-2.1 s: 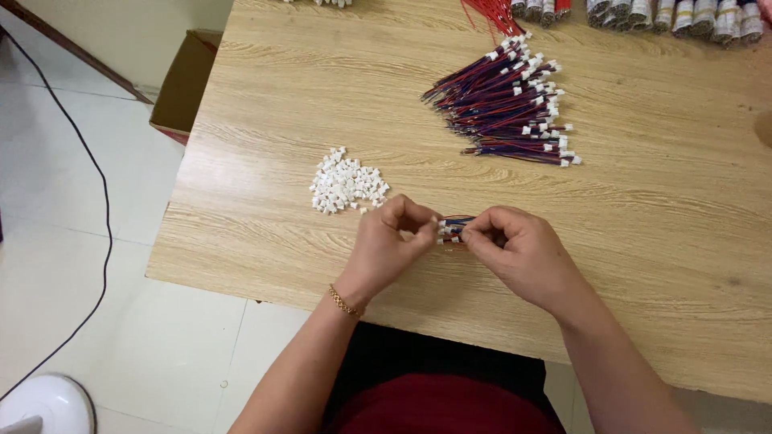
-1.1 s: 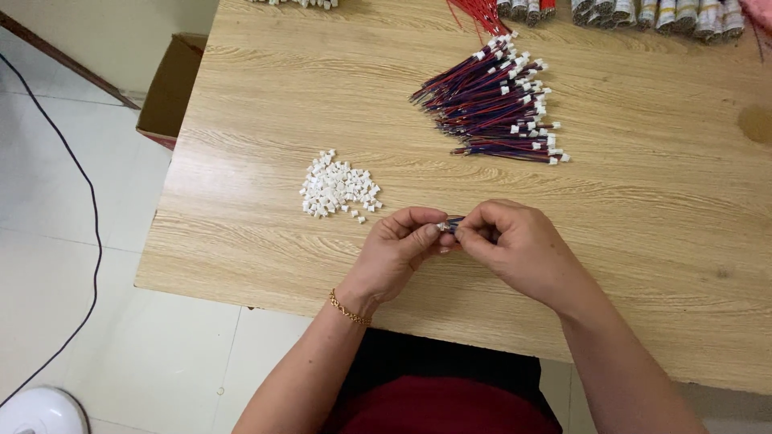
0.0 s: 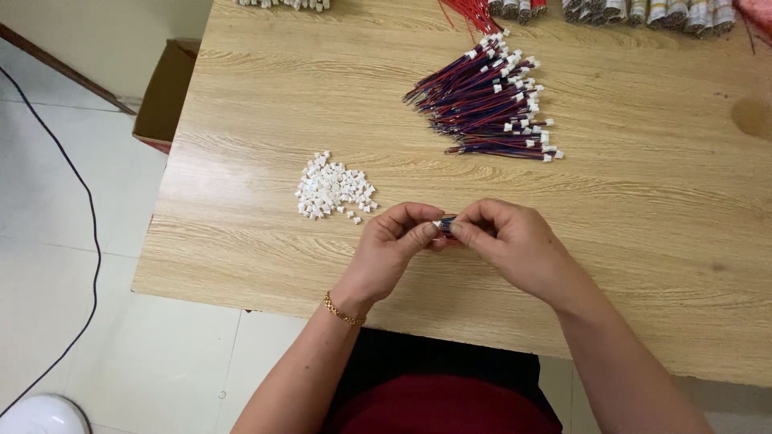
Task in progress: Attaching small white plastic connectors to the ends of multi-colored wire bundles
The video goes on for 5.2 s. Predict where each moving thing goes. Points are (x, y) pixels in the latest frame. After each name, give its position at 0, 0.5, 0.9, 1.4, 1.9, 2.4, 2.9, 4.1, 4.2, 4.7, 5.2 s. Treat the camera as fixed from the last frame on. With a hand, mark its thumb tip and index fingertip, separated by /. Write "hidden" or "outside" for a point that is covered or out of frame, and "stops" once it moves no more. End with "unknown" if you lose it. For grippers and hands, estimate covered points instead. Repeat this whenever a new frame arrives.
multi-colored wire bundle: hidden hidden hidden hidden hidden hidden hidden (495, 142) (492, 148) (477, 203) (450, 215)
left hand: (436, 225)/(441, 214) (439, 226)/(443, 219) (438, 213)/(443, 205) (435, 219)/(440, 211) (434, 221)/(439, 213) (435, 221)/(441, 213) (440, 223)/(444, 214) (429, 211)/(428, 181) (438, 205)/(431, 169) (439, 215)/(449, 214) (438, 218)/(439, 221)
right hand: (460, 229)/(455, 235) (447, 231)/(449, 237) (455, 225)/(452, 220) (456, 226)/(463, 228) (458, 222)/(462, 227) (458, 222)/(465, 228) (451, 220)/(460, 225) (532, 147)/(537, 135) (527, 156)/(530, 146) (509, 202)/(512, 183) (460, 217)/(456, 206)

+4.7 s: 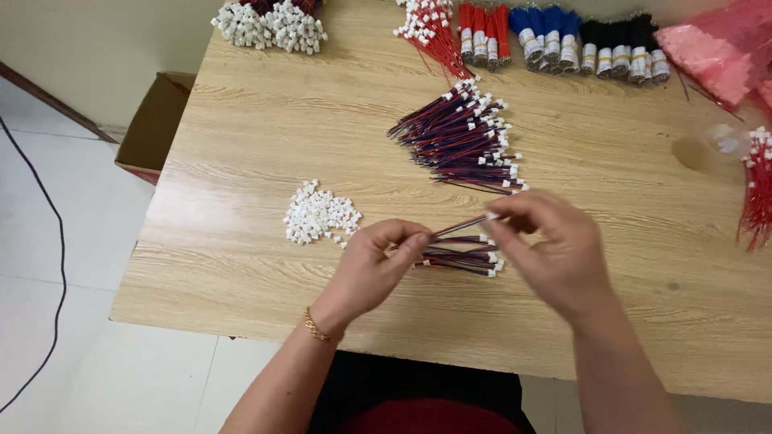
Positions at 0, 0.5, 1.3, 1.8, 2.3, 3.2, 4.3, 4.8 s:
multi-colored wire bundle: (458, 227) (434, 238) (427, 253) (428, 307) (453, 277) (459, 254) (458, 266) (447, 265)
small white plastic connector: hidden hidden hidden hidden (338, 248) (425, 240) (439, 258) (432, 260)
left hand: (424, 237)/(433, 237) (423, 241)/(424, 244) (415, 249)/(417, 247) (414, 313)/(413, 318) (345, 256)/(337, 247) (417, 236)/(429, 230) (432, 252)/(439, 254) (429, 256)/(434, 261)
right hand: (487, 225)/(489, 207) (443, 239)/(439, 230) (434, 258)/(438, 258) (436, 311)/(429, 303) (442, 274)/(441, 283) (457, 257)/(456, 256) (457, 263)/(462, 268) (443, 266)/(445, 269)

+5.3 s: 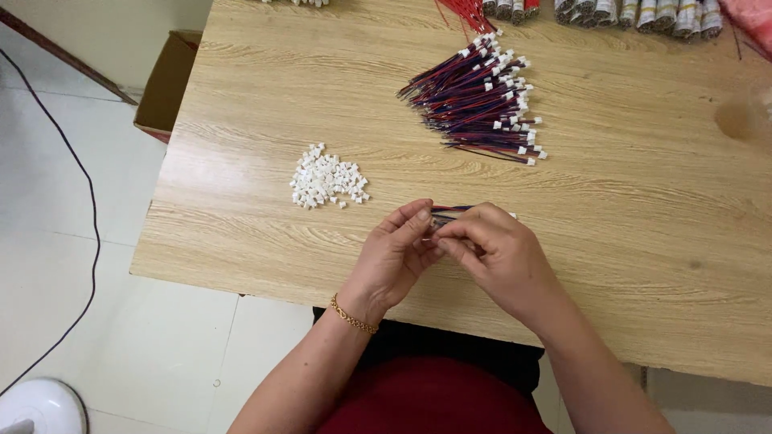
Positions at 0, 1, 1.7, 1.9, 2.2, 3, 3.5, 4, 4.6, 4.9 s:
multi-colored wire bundle: (444, 224) (447, 221) (460, 210) (464, 210) hidden hidden hidden hidden hidden hidden
multi-colored wire bundle: hidden (489, 154) (491, 153) (493, 157) (509, 174) (467, 206) (469, 209) (461, 210) (444, 208) (448, 215)
left hand: (424, 213)/(429, 208) (432, 216)/(432, 210) (425, 220)/(427, 212) (427, 214)/(433, 206) (463, 204)/(470, 184) (439, 209)/(453, 214) (460, 219)/(470, 217) (426, 215)/(426, 229) (424, 202)/(432, 197) (439, 213)/(442, 210)
right hand: (442, 239)/(441, 234) (451, 222)/(454, 232) (520, 175)/(535, 158) (525, 176)/(531, 168) (544, 183)/(544, 173) (496, 209)/(501, 196) (476, 214)/(478, 201) (508, 202)/(508, 181) (464, 217)/(459, 215) (462, 218)/(456, 216)

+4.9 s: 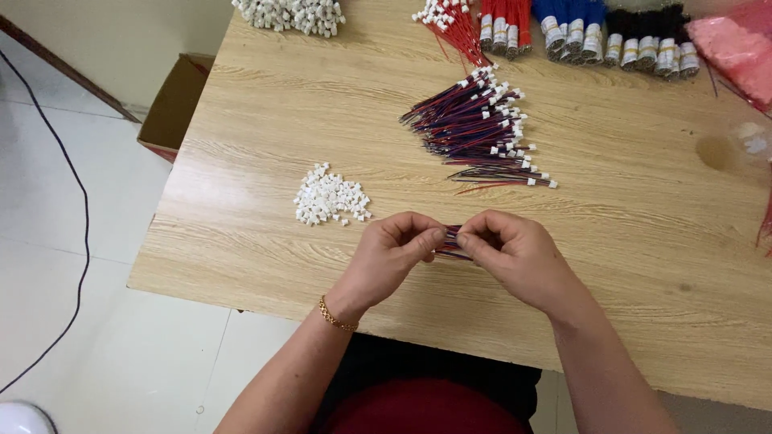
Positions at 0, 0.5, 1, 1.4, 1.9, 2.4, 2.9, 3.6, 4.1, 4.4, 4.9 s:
multi-colored wire bundle: (451, 235) (442, 236) (437, 240) (456, 235) (452, 238) (455, 245) (449, 239) (444, 243) stops
small white plastic connector: hidden hidden hidden hidden hidden (385, 221) (422, 230) (431, 243) (429, 238) stops
left hand: (441, 233)/(443, 230) (432, 230)/(438, 234) (429, 240)/(432, 236) (365, 221)/(363, 205) (368, 218)/(364, 213) (386, 224)/(386, 221) (420, 232)/(424, 224) (430, 244)/(433, 237) (427, 237)/(431, 240) (429, 240)/(429, 241) (422, 242)/(428, 230)
right hand: (464, 239)/(457, 237) (454, 240)/(451, 229) (447, 246)/(445, 242) (447, 235)/(446, 232) (440, 238)/(437, 236) (442, 245)/(443, 242) (450, 247)/(449, 244) (446, 247)/(448, 243) (445, 245)/(446, 242) (443, 246)/(446, 245) (451, 252)/(452, 251)

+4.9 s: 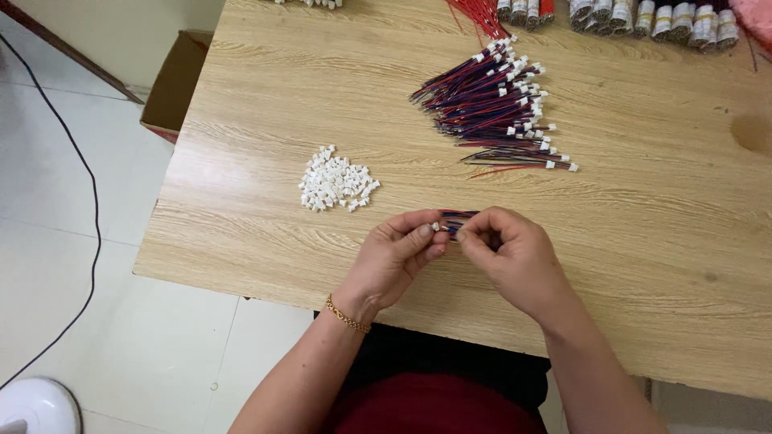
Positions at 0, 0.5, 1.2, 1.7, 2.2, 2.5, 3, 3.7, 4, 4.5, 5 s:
multi-colored wire bundle: (454, 229) (454, 232) (457, 234) (461, 236) (460, 234) (459, 234) (455, 241) (452, 234) (456, 237) (478, 244) (467, 231)
small white plastic connector: (435, 225) (438, 231) (443, 233) (446, 234) (446, 231) (448, 233) (447, 239) (447, 233) (446, 232) (467, 238) (460, 227)
left hand: (431, 229)/(437, 217) (433, 231)/(442, 221) (437, 232)/(445, 222) (442, 234)/(449, 225) (442, 231)/(449, 223) (442, 233)/(451, 224) (442, 238)/(449, 229) (444, 233)/(451, 225) (441, 234)/(447, 224) (459, 237)/(468, 227) (456, 227)/(461, 218)
right hand: (462, 241)/(463, 239) (459, 242)/(462, 241) (462, 243)/(467, 244) (467, 241)/(469, 245) (465, 239)/(464, 240) (464, 238)/(466, 240) (457, 240)/(462, 243) (452, 232)/(457, 238) (465, 241)/(464, 247) (483, 243)/(479, 245) (473, 233)/(471, 235)

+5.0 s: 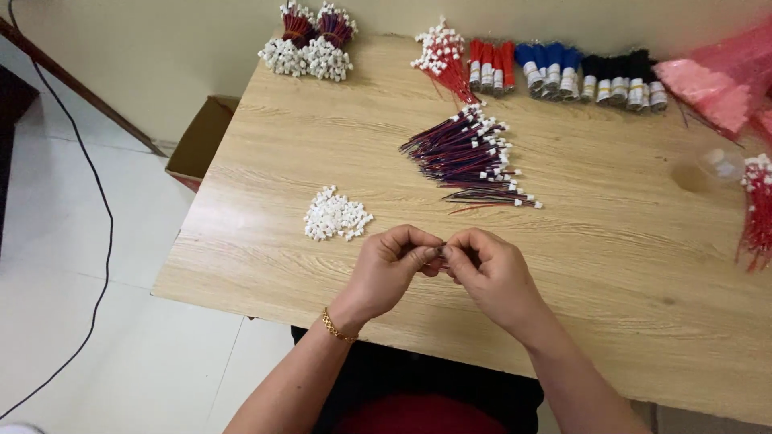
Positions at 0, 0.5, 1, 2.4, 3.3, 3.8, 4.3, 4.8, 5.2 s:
multi-colored wire bundle: (443, 251) (430, 233) (424, 236) (438, 236) (449, 242) (445, 231) hidden hidden hidden
small white plastic connector: (438, 250) hidden hidden (424, 233) hidden hidden hidden hidden hidden
multi-colored wire bundle: hidden hidden hidden (473, 195) (484, 203) (483, 192) (453, 222) (424, 222) (424, 214)
left hand: (435, 249)/(439, 242) (424, 236)/(427, 232) (421, 237)/(424, 231) (419, 234)/(425, 228) (416, 249)/(419, 240) (416, 210)/(415, 181) (438, 225)/(448, 227) (422, 224)/(425, 228) (413, 212)/(418, 217)
right hand: (447, 252)/(446, 255) (425, 238)/(428, 244) (422, 238)/(422, 242) (433, 235)/(438, 238) (516, 215)/(520, 204) (515, 206)/(515, 196) (468, 226)/(462, 200) (428, 220)/(423, 221) (432, 216)/(428, 221)

